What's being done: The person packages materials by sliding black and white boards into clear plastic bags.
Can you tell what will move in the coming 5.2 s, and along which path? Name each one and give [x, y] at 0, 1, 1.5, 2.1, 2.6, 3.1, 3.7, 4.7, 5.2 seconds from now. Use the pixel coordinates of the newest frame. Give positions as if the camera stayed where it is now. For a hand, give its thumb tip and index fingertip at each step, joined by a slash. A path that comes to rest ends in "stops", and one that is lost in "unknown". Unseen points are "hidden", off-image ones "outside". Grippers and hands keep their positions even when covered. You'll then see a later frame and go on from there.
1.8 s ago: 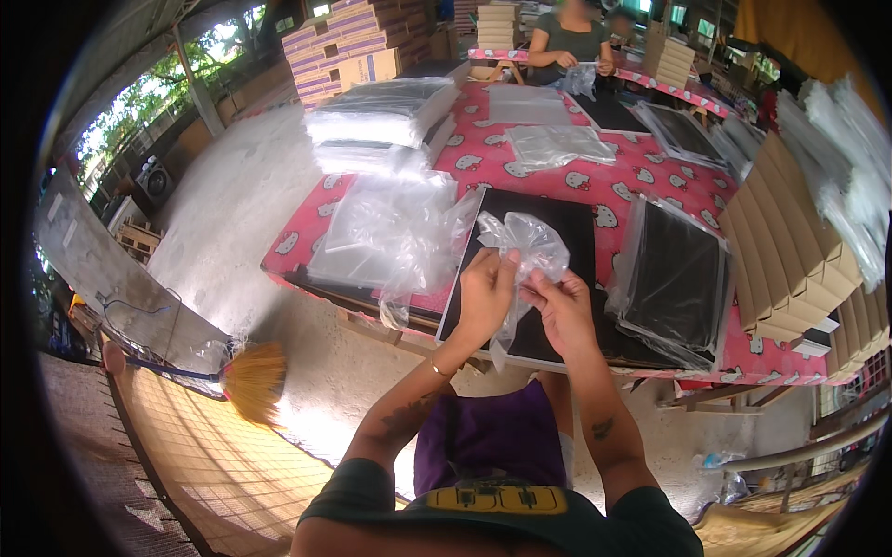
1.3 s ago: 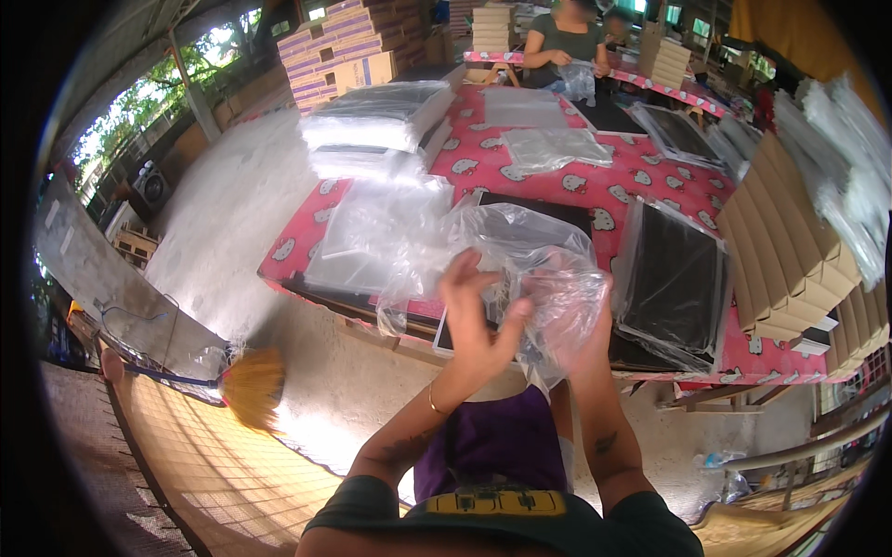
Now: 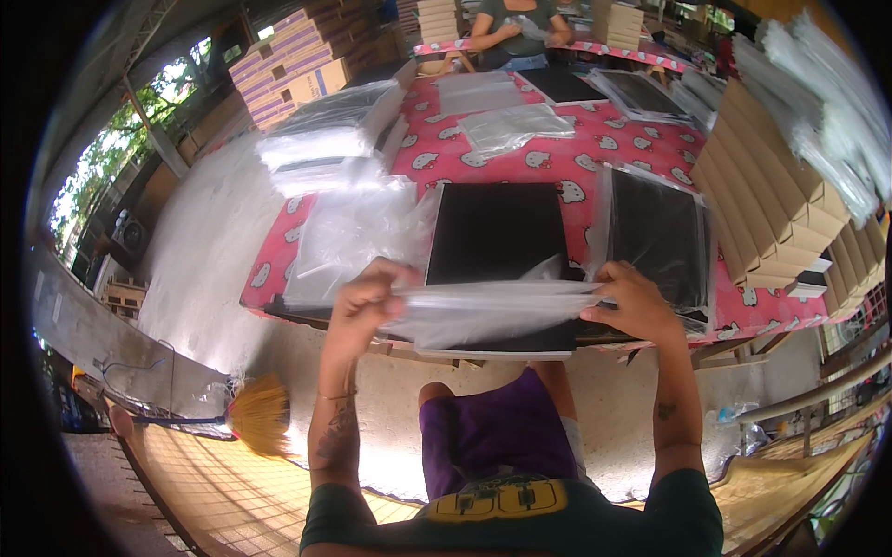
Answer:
clear plastic bag: [491, 309] [504, 371] [505, 365] [561, 320] [523, 135] [496, 173] [561, 130] [646, 232] [646, 232]
black and white board: [499, 258] [499, 258] [496, 266] [533, 316] [518, 138] [494, 173] [561, 130] [645, 232] [645, 232]
clear plastic bag: [362, 237] [362, 237] [362, 237] [362, 237] [362, 237] [362, 237] [362, 237] [418, 247] [463, 293]
left hand: [409, 307]/[403, 316] [410, 371]/[432, 360] [424, 361]/[422, 333] [331, 333]/[380, 304] [412, 230]/[418, 220] [442, 223]/[443, 215] [503, 221]/[511, 224] [470, 248]/[470, 243] [485, 284]/[478, 271]
right hand: [586, 311]/[597, 307] [597, 386]/[582, 379] [579, 365]/[585, 331] [701, 307]/[680, 251] [608, 208]/[596, 202] [580, 248]/[579, 246] [618, 234]/[614, 235] [553, 286]/[557, 247] [543, 264]/[530, 264]

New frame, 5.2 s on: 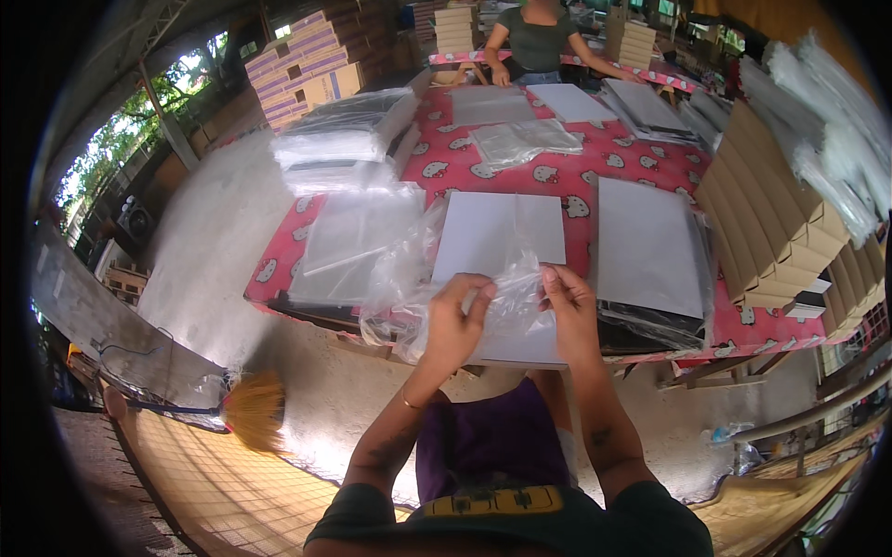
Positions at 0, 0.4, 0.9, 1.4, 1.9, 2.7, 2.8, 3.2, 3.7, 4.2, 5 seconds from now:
clear plastic bag: [467, 299] [453, 307] [472, 302] [496, 312] [500, 280] [492, 342] [486, 351] [503, 357] [533, 396] [495, 369] [501, 204]
black and white board: [499, 265] [499, 265] [499, 265] [499, 265] [499, 265] [499, 265] [499, 265] [499, 265] [499, 265] [494, 285] [504, 185]
left hand: [491, 291]/[484, 278] [502, 294]/[494, 282] [488, 293]/[486, 290] [422, 315]/[416, 306] [428, 288]/[422, 273] [409, 297]/[437, 307] [419, 299]/[441, 321] [430, 320]/[441, 333] [443, 408]/[449, 403] [423, 362]/[419, 336] [351, 222]/[367, 190]
right hand: [547, 274]/[534, 273] [529, 283]/[524, 282] [523, 312]/[532, 312] [596, 306]/[589, 286] [592, 304]/[596, 290] [589, 341]/[570, 338] [572, 363]/[562, 357] [591, 367]/[580, 362] [623, 381]/[608, 372] [575, 376]/[576, 347] [681, 215]/[656, 189]

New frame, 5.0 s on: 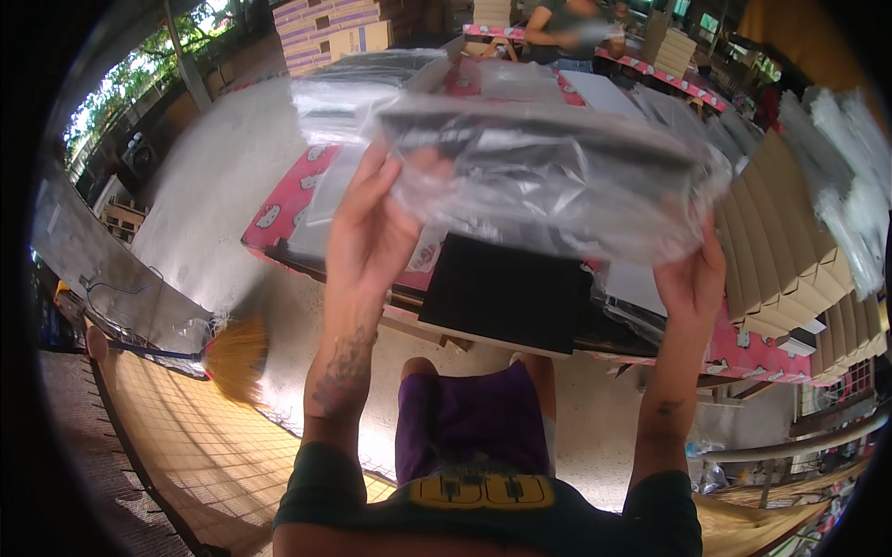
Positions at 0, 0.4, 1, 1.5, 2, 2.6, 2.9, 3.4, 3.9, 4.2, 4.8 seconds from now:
clear plastic bag: [546, 178] [528, 135] [511, 87] [619, 130] [656, 245] [669, 265] stops
black and white board: [546, 160] [528, 135] [510, 88] [616, 129] [654, 244] [669, 265] stops
clear plastic bag: [427, 218] [427, 218] [427, 218] [427, 218] [427, 218] [512, 218] [541, 258] [534, 247] [514, 261] [499, 268] [536, 309]
clear plastic bag: hidden hidden hidden hidden hidden hidden hidden [377, 179] [389, 196] stops
left hand: [381, 169]/[403, 138] [426, 211]/[430, 202] [438, 125]/[443, 111] [524, 223]/[533, 225] [411, 235]/[401, 213] [518, 246]/[506, 236] [462, 212]/[460, 221] [401, 205]/[403, 198] [528, 327]/[524, 318] [540, 282]/[532, 279] [472, 294]/[477, 283]
right hand: [714, 228]/[693, 197] [602, 232]/[596, 228] [629, 243]/[618, 228] [670, 229]/[666, 213] [690, 298]/[688, 292] [577, 281]/[565, 260] [625, 260]/[607, 249] [656, 274]/[607, 256] [602, 284]/[608, 256] [559, 281]/[569, 253] [607, 305]/[598, 287]

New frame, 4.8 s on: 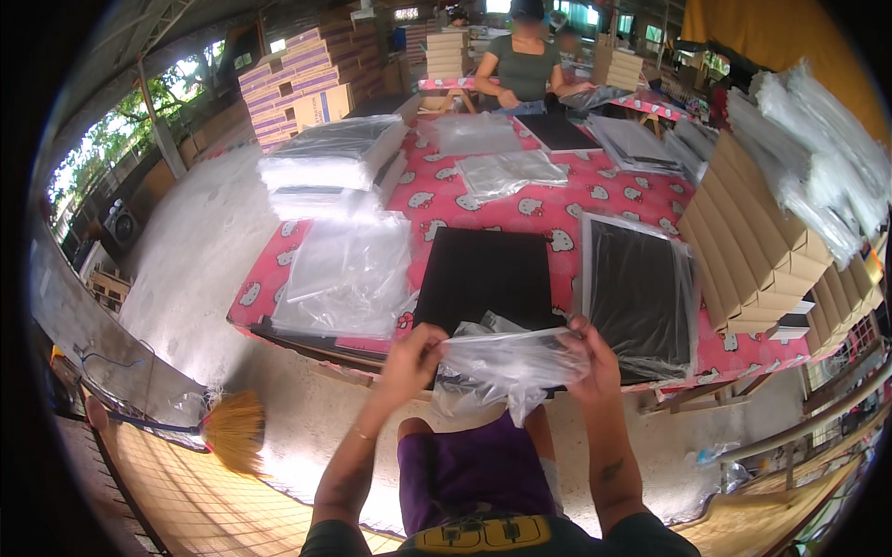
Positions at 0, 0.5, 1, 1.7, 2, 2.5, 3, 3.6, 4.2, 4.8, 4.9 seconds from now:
clear plastic bag: [505, 365] [509, 311] [500, 397] [489, 388] [495, 408] [478, 405] [503, 416] [489, 210] [554, 222] [639, 292] [645, 296]
black and white board: [485, 299] [485, 299] [485, 299] [485, 299] [485, 299] [479, 311] [495, 354] [489, 211] [554, 223] [639, 292] [645, 296]
clear plastic bag: [355, 276] [355, 276] [355, 276] [355, 276] [355, 276] [355, 276] [355, 276] [355, 276] [355, 276] [345, 293] [343, 291]
left hand: [446, 357]/[449, 346] [439, 322]/[429, 312] [444, 364]/[455, 367] [416, 376]/[440, 380] [404, 410]/[425, 394] [404, 395]/[402, 369] [373, 395]/[380, 369] [402, 299]/[411, 292] [464, 316]/[472, 328] [361, 316]/[359, 322] [372, 310]/[374, 321]
right hand: [574, 348]/[564, 333] [580, 332]/[597, 326] [574, 406]/[559, 398] [587, 405]/[568, 395] [594, 413]/[575, 400] [553, 418]/[559, 382] [640, 397]/[631, 355] [572, 306]/[567, 304] [621, 304]/[616, 303] [705, 346]/[709, 343] [700, 350]/[719, 347]

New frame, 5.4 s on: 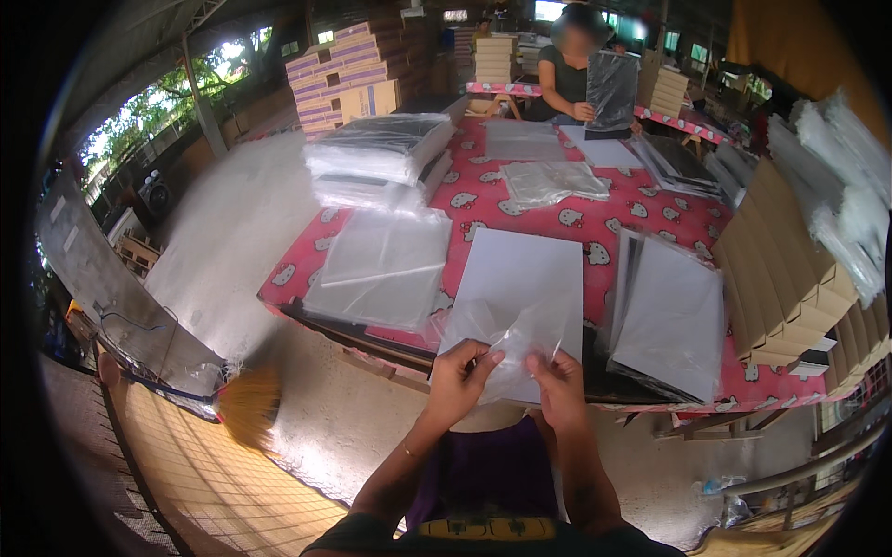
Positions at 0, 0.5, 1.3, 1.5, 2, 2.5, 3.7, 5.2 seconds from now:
clear plastic bag: [502, 341] [510, 354] [499, 403] [532, 411] [524, 385] [524, 360] [504, 416] [529, 230]
black and white board: [519, 306] [519, 306] [519, 306] [519, 306] [519, 306] [519, 306] [515, 320] [524, 238]
left hand: [499, 357]/[492, 362] [467, 360]/[469, 359] [490, 413]/[503, 371] [469, 419]/[494, 407] [448, 374]/[440, 345] [439, 379]/[433, 356] [432, 403]/[427, 381] [427, 263]/[435, 259]
right hand: [530, 359]/[527, 349] [520, 396]/[530, 392] [527, 467]/[519, 463] [571, 404]/[563, 392] [566, 430]/[550, 421] [598, 386]/[606, 369] [578, 424]/[584, 400] [618, 273]/[615, 271]

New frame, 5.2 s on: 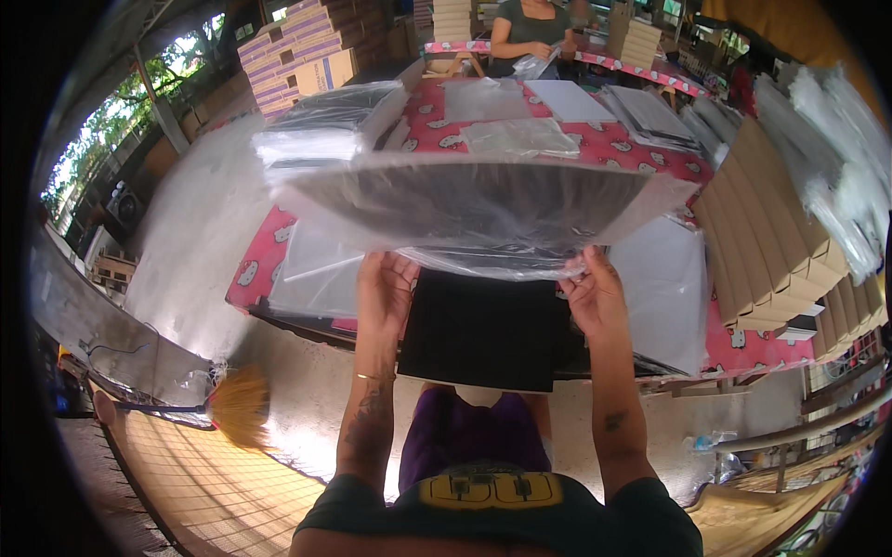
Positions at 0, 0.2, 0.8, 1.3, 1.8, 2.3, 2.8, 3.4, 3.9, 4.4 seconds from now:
clear plastic bag: [488, 212] [495, 187] [519, 229] [511, 178] [501, 183] [471, 155] [557, 152] [649, 269] stops
black and white board: [488, 212] [495, 187] [519, 228] [512, 178] [502, 182] [471, 155] [556, 152] [649, 269] stops
clear plastic bag: [318, 267] [318, 267] [318, 267] [318, 267] [318, 267] [318, 267] [318, 267] [318, 267] [421, 282] [484, 311]
left hand: [382, 252]/[391, 246] [372, 266]/[378, 259] [407, 260]/[411, 253] [407, 264]/[413, 264] [445, 285]/[442, 256] [423, 267]/[412, 236] [480, 280]/[499, 286] [371, 290]/[369, 283] [468, 310]/[474, 298] [366, 269]/[375, 274]
right hand: [594, 248]/[590, 247] [608, 267]/[605, 273] [591, 289]/[584, 282] [597, 276]/[592, 277] [576, 296]/[577, 287] [614, 286]/[603, 273] [653, 251]/[657, 247] [691, 334]/[695, 335] [474, 350]/[467, 321] [603, 322]/[598, 306]

